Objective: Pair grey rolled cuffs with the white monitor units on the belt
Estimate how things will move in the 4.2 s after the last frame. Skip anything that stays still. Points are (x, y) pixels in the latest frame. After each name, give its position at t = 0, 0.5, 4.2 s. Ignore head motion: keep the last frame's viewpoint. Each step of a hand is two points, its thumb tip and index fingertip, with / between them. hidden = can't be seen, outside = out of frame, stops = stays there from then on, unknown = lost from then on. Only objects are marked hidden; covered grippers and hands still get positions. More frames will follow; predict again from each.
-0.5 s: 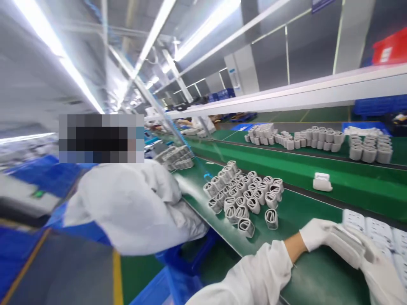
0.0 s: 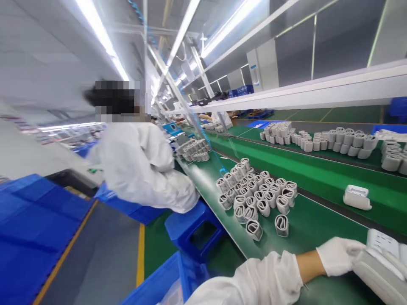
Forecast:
grey rolled cuff: (378, 278) (360, 250) outside
white monitor unit: (385, 263) (352, 234) outside
grey rolled cuff: (282, 225) (282, 225) (362, 254)
left hand: (372, 265)/(371, 254) (358, 243)/(349, 219) (335, 218)/(333, 219)

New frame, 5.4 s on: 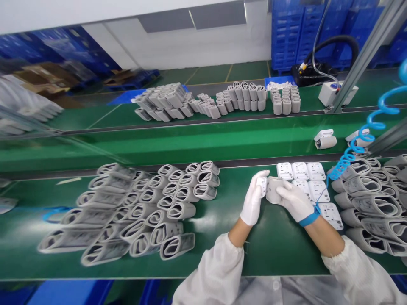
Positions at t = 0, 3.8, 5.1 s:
white monitor unit: (261, 186) (275, 182) hidden
left hand: (258, 184)/(266, 172) (273, 181)/(272, 182) unknown
right hand: (275, 188)/(269, 179) (277, 191)/(273, 176) (269, 222)/(263, 210)

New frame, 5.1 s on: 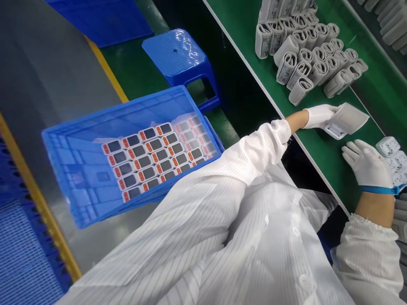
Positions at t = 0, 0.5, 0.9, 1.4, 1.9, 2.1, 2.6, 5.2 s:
grey rolled cuff: hidden (348, 153) (346, 157) (357, 153) outside outside outside outside
white monitor unit: hidden (335, 145) (335, 149) (358, 143) outside outside outside outside
grey rolled cuff: hidden hidden hidden hidden hidden hidden (373, 88) (343, 109)
bunch of grey rolled cuffs: (337, 66) (337, 66) (337, 66) (337, 66) (337, 66) (334, 69) (337, 78) (335, 79)
right hand: (361, 149)/(355, 143) (339, 153)/(337, 147) (350, 158)/(341, 149) (370, 145)/(359, 145) outside (403, 116)/(405, 113) (330, 123)/(350, 106) unknown

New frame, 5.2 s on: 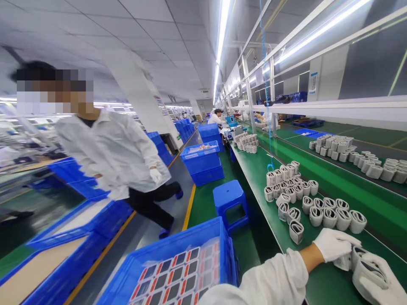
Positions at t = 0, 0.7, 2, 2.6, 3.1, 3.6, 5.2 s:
grey rolled cuff: hidden (383, 294) outside outside outside outside outside
grey rolled cuff: (343, 258) (371, 276) stops
left hand: (353, 249)/(362, 246) (339, 235)/(342, 232) (359, 290)/(370, 278) outside outside outside outside

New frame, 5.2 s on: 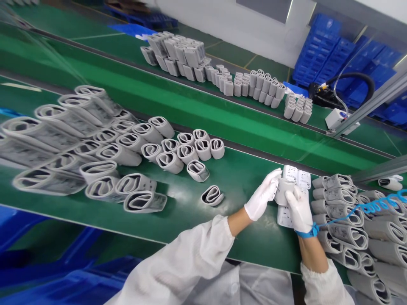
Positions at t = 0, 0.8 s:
left hand: (278, 181)/(283, 170) (285, 190)/(287, 179)
right hand: (285, 190)/(283, 181) (282, 199)/(287, 183)

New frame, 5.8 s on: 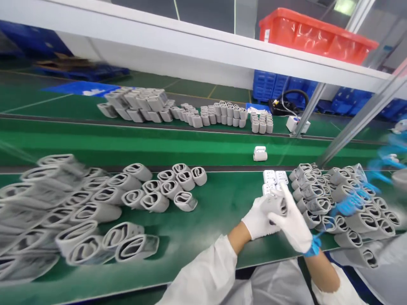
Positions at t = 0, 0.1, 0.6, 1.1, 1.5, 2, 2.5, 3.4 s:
grey rolled cuff: (275, 206) (286, 206) (264, 213) (248, 203) (250, 195) (247, 196) stops
white monitor unit: hidden hidden (245, 227) (235, 194) (236, 189) (237, 190) (240, 194) (242, 190)
right hand: (267, 214)/(275, 184) (280, 212)/(291, 185) (263, 224)/(255, 199) (243, 212)/(242, 196) (251, 195)/(246, 187) (248, 194)/(244, 188) (244, 198)/(243, 191) (241, 206)/(238, 190)

